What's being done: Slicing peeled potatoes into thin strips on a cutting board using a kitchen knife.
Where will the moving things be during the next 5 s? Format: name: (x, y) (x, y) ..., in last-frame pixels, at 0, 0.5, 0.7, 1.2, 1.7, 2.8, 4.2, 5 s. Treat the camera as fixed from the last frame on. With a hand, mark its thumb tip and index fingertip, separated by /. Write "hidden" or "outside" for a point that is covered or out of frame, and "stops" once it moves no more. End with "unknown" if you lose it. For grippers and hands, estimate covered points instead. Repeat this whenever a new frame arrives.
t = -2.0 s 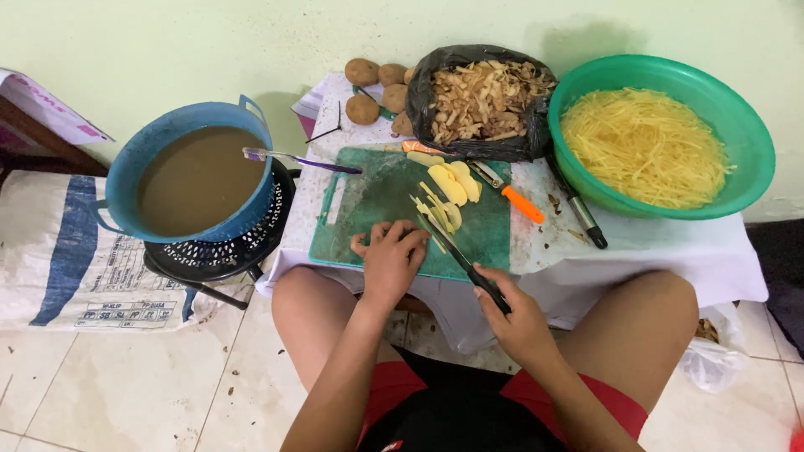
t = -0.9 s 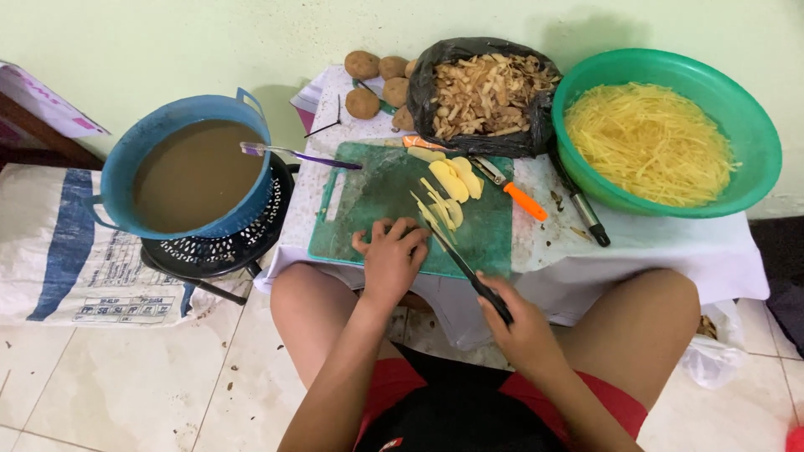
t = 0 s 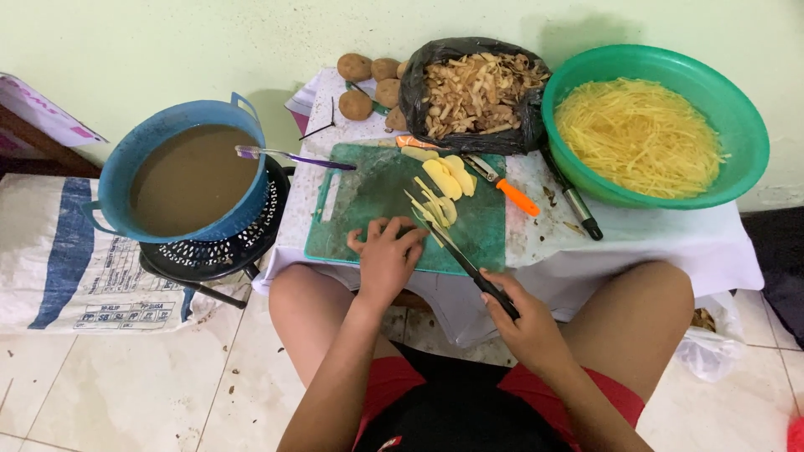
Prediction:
black-handled kitchen knife: (472, 271) (470, 273) (465, 269) (473, 279) (480, 265) (479, 276) (512, 257) (484, 273)
left hand: (419, 243)/(424, 234) (419, 244)/(426, 235) (418, 245)/(426, 234) (418, 243)/(425, 234) (415, 241)/(423, 221) (447, 271)/(451, 235) (450, 232)/(449, 226) (447, 228)/(442, 227)
right hand: (487, 304)/(483, 278) (484, 307)/(481, 281) (478, 305)/(477, 276) (489, 316)/(487, 288) (495, 300)/(488, 270) (497, 322)/(486, 287) (539, 299)/(533, 268) (514, 287)/(499, 270)

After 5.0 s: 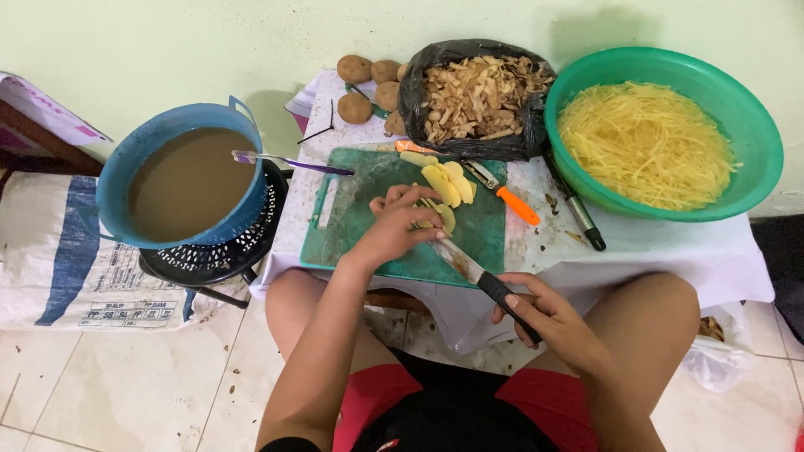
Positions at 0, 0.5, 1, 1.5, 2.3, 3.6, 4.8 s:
black-handled kitchen knife: (482, 279) (482, 293) (490, 235) (480, 258) (511, 230) (524, 210) (720, 154)
bunch of thin potato strips: (431, 217) (433, 223) (431, 222) (428, 226) (432, 230) (454, 187) hidden
left hand: (445, 233)/(441, 232) (440, 237)/(441, 235) (417, 217)/(417, 214) (404, 211)/(408, 207) (416, 241)/(415, 232) (399, 235)/(399, 226) (402, 238)/(402, 231)
right hand: (512, 295)/(498, 277) (522, 314)/(500, 292) (511, 260)/(502, 238) (503, 275)/(483, 260) (553, 236)/(538, 229) (569, 213)/(548, 206) (736, 174)/(743, 162)

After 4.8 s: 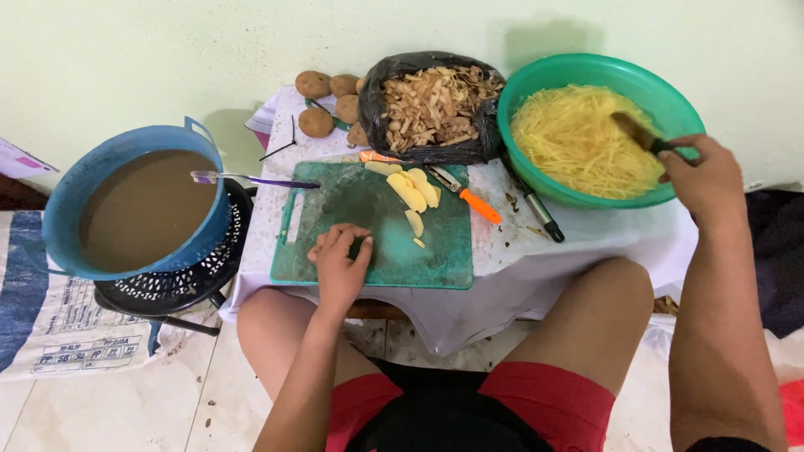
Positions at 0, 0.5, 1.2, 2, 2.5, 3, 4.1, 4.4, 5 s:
black-handled kitchen knife: (653, 143) (615, 166) (502, 264) (474, 271) (472, 276) (473, 280) (456, 277) (456, 279) (441, 270)
left hand: (369, 243)/(369, 236) (370, 245)/(369, 237) (376, 248)/(374, 236) (398, 259)/(408, 237) (402, 258)/(406, 243) stops
right hand: (668, 160)/(673, 149) (640, 184)/(635, 169) (539, 273)/(524, 263) (502, 288)/(494, 270) (495, 296)/(487, 276) (498, 307)/(489, 282) (478, 306)/(472, 280) (476, 309)/(473, 284) (458, 301)/(456, 277)

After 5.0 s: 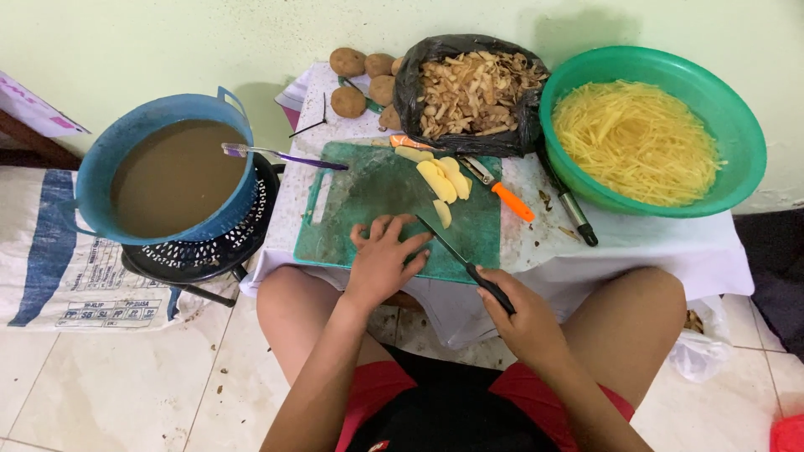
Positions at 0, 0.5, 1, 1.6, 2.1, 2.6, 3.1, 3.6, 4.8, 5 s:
black-handled kitchen knife: (467, 265) (510, 297) (496, 279) (595, 205) (635, 177) (623, 206) (630, 224) (477, 270) (454, 256) (451, 257)
small potato sliver: hidden (438, 237) (439, 236) (557, 142) hidden hidden hidden hidden hidden hidden
long pale potato slice: (413, 153) (413, 153) (413, 153) (413, 153) (413, 153) (413, 153) (414, 160) (407, 208) (418, 232) (418, 232)
left hand: (425, 254)/(427, 237) (425, 255)/(428, 235) (426, 256)/(429, 240) (421, 249)/(406, 208) (418, 240)/(414, 223) (401, 170)/(393, 150) (397, 167)/(401, 149) (391, 217)/(391, 215) (427, 247)/(418, 232) (427, 248)/(419, 230)
right hand: (483, 298)/(482, 273) (539, 331)/(531, 305) (526, 298)/(514, 282) (624, 235)/(623, 219) (654, 205)/(652, 180) (641, 246)/(645, 213) (646, 270)/(653, 235) (499, 302)/(491, 274) (473, 281)/(465, 259) (470, 279)/(462, 260)

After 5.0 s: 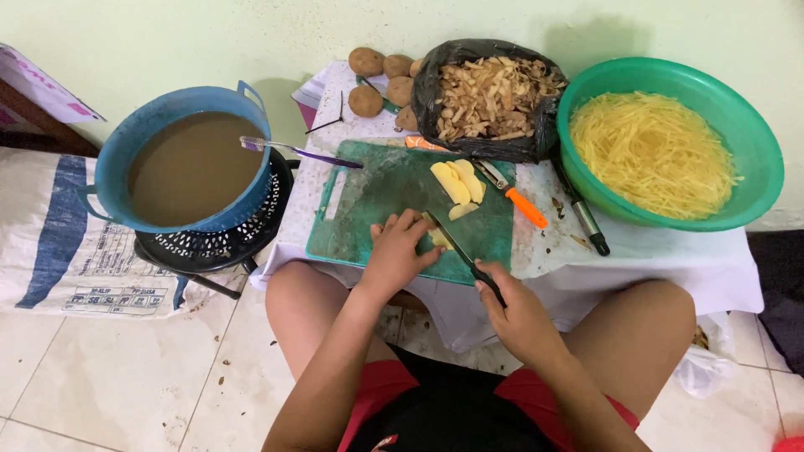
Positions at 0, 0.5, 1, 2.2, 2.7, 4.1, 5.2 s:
black-handled kitchen knife: (467, 260) (478, 263) (463, 251) (467, 252) (495, 287) (506, 295) (467, 250)
left hand: (442, 250)/(434, 232) (443, 248)/(434, 232) (442, 247)/(432, 232) (434, 237)/(427, 224) (433, 237)/(426, 226) (430, 238)/(421, 218) (422, 229)/(424, 225)
right hand: (486, 282)/(477, 263) (497, 281)/(487, 276) (482, 267)/(474, 266) (485, 271)/(479, 267) (519, 318)/(517, 303) (529, 328)/(525, 308) (485, 270)/(478, 259)

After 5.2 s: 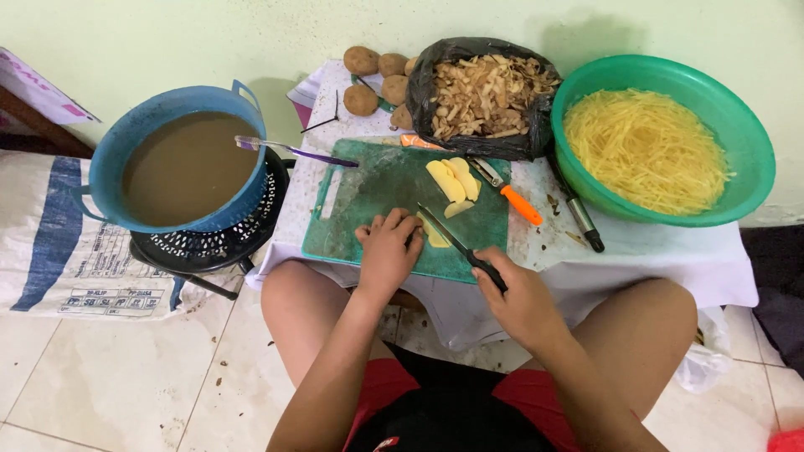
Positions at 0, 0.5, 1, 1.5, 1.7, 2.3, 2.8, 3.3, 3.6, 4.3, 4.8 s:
black-handled kitchen knife: (464, 250) (458, 248) (484, 276) (466, 248) (463, 252) (456, 250) (495, 291) (468, 254) (481, 271) (467, 266) (476, 280)
right hand: (482, 270)/(475, 259) (474, 269)/(469, 261) (505, 309)/(505, 287) (484, 268)/(480, 255) (480, 272)/(474, 258) (476, 268)/(467, 255) (516, 323)/(512, 303) (487, 275)/(481, 261) (503, 292)/(495, 276) (482, 287)/(479, 275) (490, 312)/(490, 291)

